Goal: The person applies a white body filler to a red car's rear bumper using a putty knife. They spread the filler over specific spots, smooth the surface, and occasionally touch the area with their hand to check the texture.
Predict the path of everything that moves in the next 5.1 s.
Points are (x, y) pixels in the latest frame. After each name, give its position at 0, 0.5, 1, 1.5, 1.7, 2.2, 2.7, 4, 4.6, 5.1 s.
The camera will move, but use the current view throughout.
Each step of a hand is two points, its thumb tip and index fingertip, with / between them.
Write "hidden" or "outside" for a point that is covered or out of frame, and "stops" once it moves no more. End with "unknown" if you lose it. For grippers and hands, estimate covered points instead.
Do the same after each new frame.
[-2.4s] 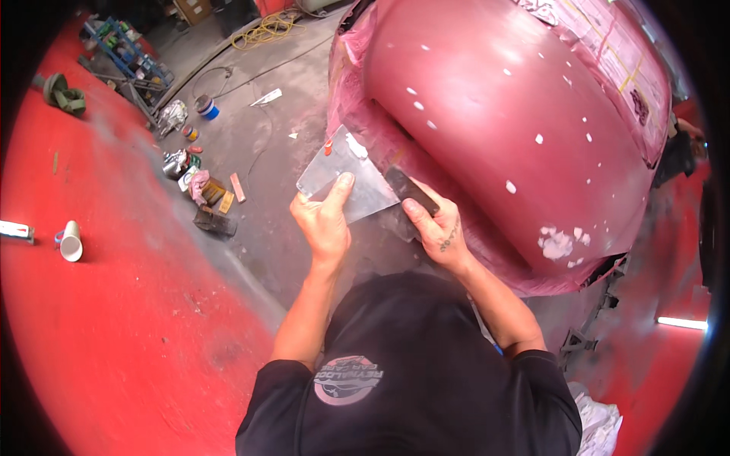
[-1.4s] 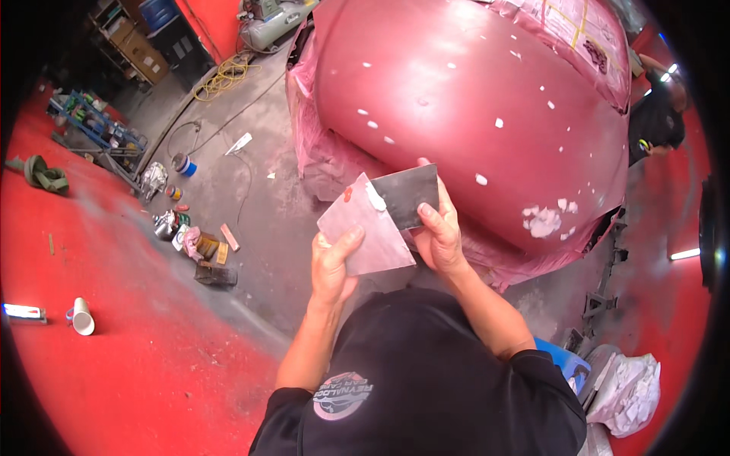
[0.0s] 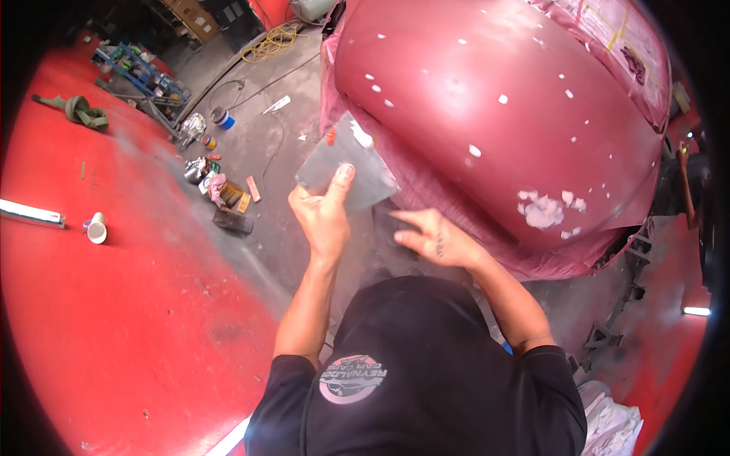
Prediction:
metal mixing plate with filler: (348, 165) (335, 177) (346, 203) (344, 200) (334, 191) (336, 168) (316, 177) (179, 162) (201, 135) (199, 99)
metal putty spreader: (388, 219) (384, 213) (394, 173) (395, 187) (359, 225) (372, 205) (385, 185) (209, 154) (203, 110) (249, 73)
left hand: (343, 164)/(336, 150) (313, 182)/(334, 182) (313, 197)/(327, 198) (308, 199)/(324, 215) (305, 196)/(323, 203) (313, 176)/(317, 165) (294, 185)/(301, 164) (167, 157)/(175, 154) (198, 128)/(211, 118) (200, 93)/(209, 90)
right hand: (405, 226)/(397, 204) (392, 235)/(370, 219) (420, 192)/(399, 174) (407, 206)/(394, 185) (382, 242)/(372, 218) (416, 212)/(416, 187) (400, 207)/(392, 186) (210, 152)/(213, 142) (190, 107)/(195, 110) (238, 76)/(240, 71)

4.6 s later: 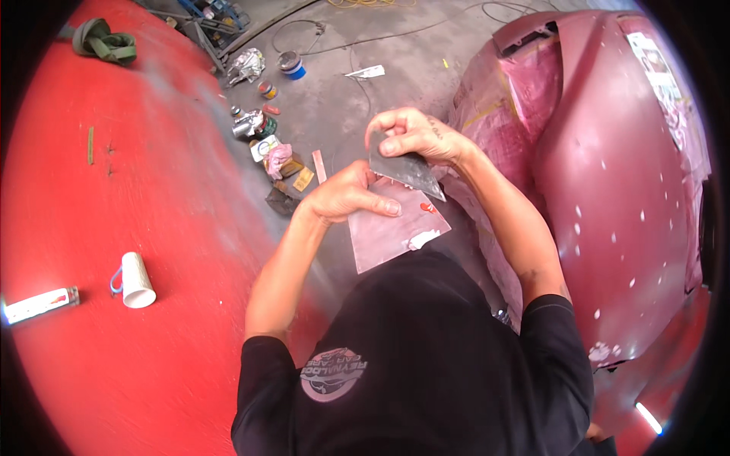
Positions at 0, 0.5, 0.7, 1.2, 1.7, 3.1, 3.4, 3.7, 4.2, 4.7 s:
metal mixing plate with filler: (396, 223) (386, 129) (381, 85) (354, 11) outside outside outside outside outside outside
metal putty spreader: (405, 169) (445, 92) (427, 41) outside (428, 23) outside outside outside outside outside
left hand: (397, 211)/(411, 186) (391, 117)/(400, 110) (383, 75)/(391, 74) (353, 6)/(367, 8) outside outside outside outside outside outside
right hand: (381, 153)/(371, 144) (425, 87)/(419, 72) (437, 49)/(427, 36) outside (433, 16)/(430, 18) outside outside outside (473, 27)/(470, 29) outside/(467, 3)

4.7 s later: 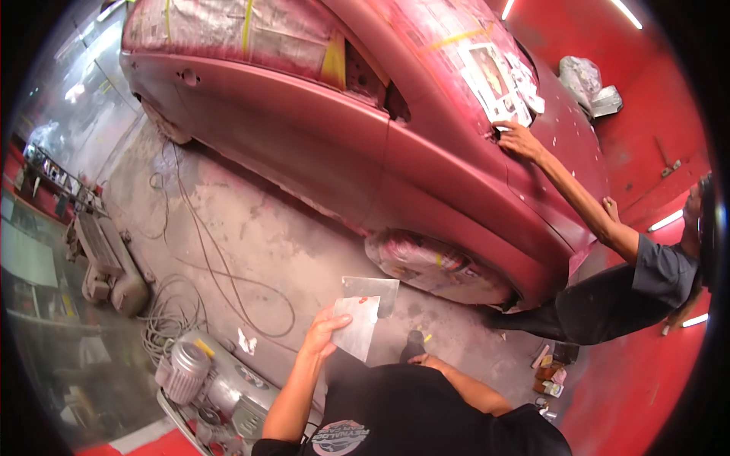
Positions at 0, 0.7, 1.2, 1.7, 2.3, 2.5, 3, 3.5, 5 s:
metal mixing plate with filler: (356, 325) (337, 301) (354, 319) (350, 307) (351, 292) (352, 288) (364, 285) (363, 284) (354, 285)
metal putty spreader: (372, 292) (356, 268) (369, 288) (366, 282) (368, 279) (368, 278) (376, 273) (376, 274) (369, 279)
left hand: (349, 318)/(358, 302) (329, 292)/(344, 277) (345, 312)/(355, 300) (345, 299)/(353, 292) (348, 287)/(355, 283) (351, 285)/(358, 281) (360, 281)/(368, 277) (361, 280)/(369, 275) (355, 282)/(361, 279)
right hand: (409, 368)/(408, 362) (400, 357)/(400, 355) (404, 357)/(401, 355) (392, 334)/(394, 339) (402, 215)/(395, 207) (398, 215)/(391, 208) (429, 209)/(447, 199) (395, 194)/(408, 180) (425, 229)/(444, 219)

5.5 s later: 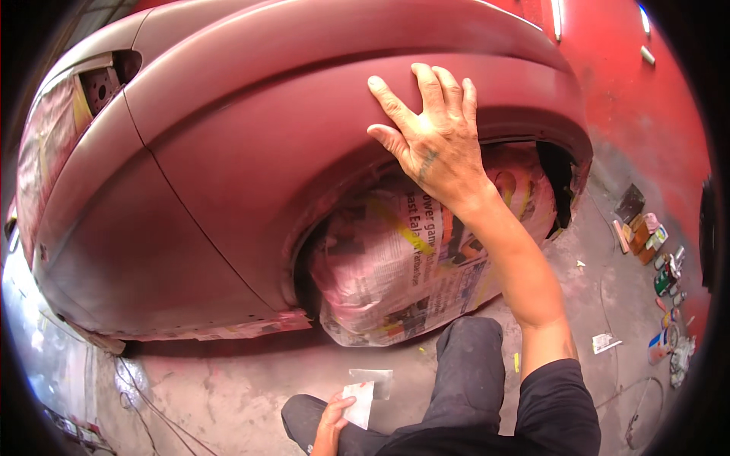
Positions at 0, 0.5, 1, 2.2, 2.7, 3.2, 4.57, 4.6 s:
metal mixing plate with filler: (357, 404) (362, 399) (339, 385) (359, 392) (355, 398) (347, 397) (340, 396) (340, 395)
metal putty spreader: (373, 381) (378, 372) (350, 348) (362, 361) (356, 365) (347, 365) (333, 366) (333, 366)
left hand: (354, 400)/(362, 388) (357, 394)/(364, 379) (334, 382)/(337, 358) (350, 388)/(358, 371) (345, 396)/(354, 376) (338, 394)/(345, 375) (327, 395)/(334, 375) (327, 395)/(334, 376)
right hand: (376, 131)/(378, 85) (364, 141)/(370, 90) (400, 327)/(392, 312) (287, 249)/(259, 198) (264, 249)/(232, 207) (311, 295)/(275, 280) (297, 264)/(261, 235) (300, 259)/(266, 228)

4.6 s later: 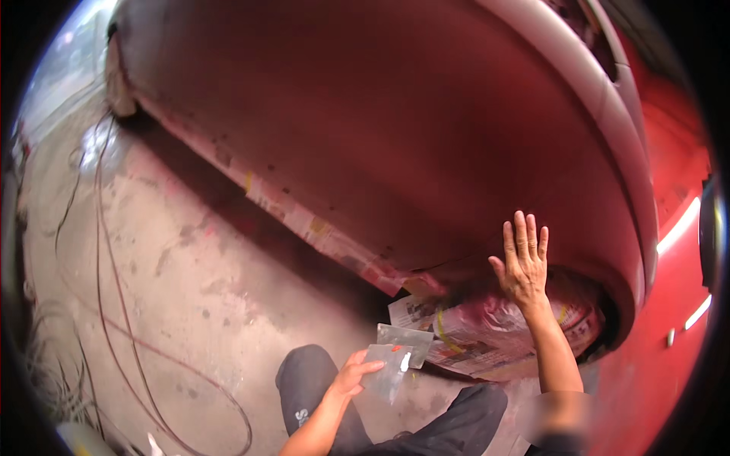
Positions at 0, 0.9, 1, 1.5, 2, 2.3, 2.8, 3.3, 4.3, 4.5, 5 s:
metal mixing plate with filler: (388, 370) (361, 375) (358, 372) (383, 395) (417, 402) (426, 407) (438, 409) (438, 409) (425, 412) (431, 407) (435, 406)
metal putty spreader: (406, 342) (386, 363) (382, 362) (403, 382) (432, 385) (441, 388) (453, 387) (452, 386) (438, 390) (442, 387) (446, 388)
left hand: (380, 363)/(390, 349) (363, 370)/(368, 362) (359, 370)/(365, 361) (387, 389)/(386, 382) (422, 399)/(417, 389) (433, 403)/(428, 392) (444, 405)/(438, 393) (443, 404)/(438, 392) (431, 409)/(425, 396) (435, 404)/(430, 392) (443, 400)/(436, 387)
right hand: (495, 255)/(512, 220) (541, 230)/(568, 203) (542, 227)/(570, 200) (606, 273)/(622, 253) (618, 313)/(627, 300) (617, 326)/(623, 318) (609, 298)/(624, 278) (623, 291)/(632, 277) (611, 313)/(624, 301) (614, 318)/(624, 304) (606, 336)/(610, 334)

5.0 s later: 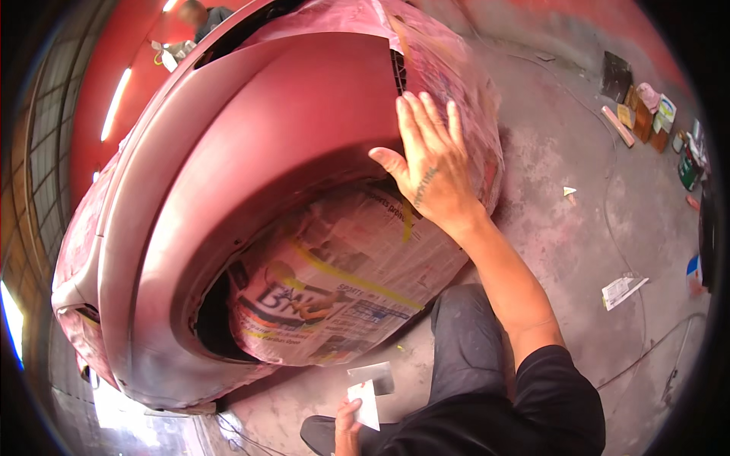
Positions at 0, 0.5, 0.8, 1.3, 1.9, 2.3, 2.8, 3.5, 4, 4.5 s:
metal mixing plate with filler: (364, 405) (374, 399) (380, 396) (381, 402) (375, 401) (378, 399) (379, 399) (378, 394) (338, 386) (358, 368)
metal putty spreader: (373, 377) (381, 371) (386, 366) (384, 373) (378, 374) (382, 372) (384, 370) (383, 363) (332, 349) (340, 324)
left hand: (358, 401)/(361, 386) (366, 397)/(371, 382) (373, 392)/(379, 376) (375, 400)/(379, 383) (369, 402)/(372, 386) (371, 399)/(375, 383) (373, 397)/(378, 383) (371, 392)/(376, 375) (330, 386)/(329, 361) (342, 370)/(343, 344)
right hand: (374, 155)/(406, 102) (343, 129)/(366, 70) (358, 73)/(380, 31) (247, 196)/(242, 127) (215, 90)/(191, 79) (216, 106)/(186, 100) (216, 101)/(185, 98) (214, 95)/(182, 102) (338, 267)/(309, 259) (369, 321)/(365, 324)

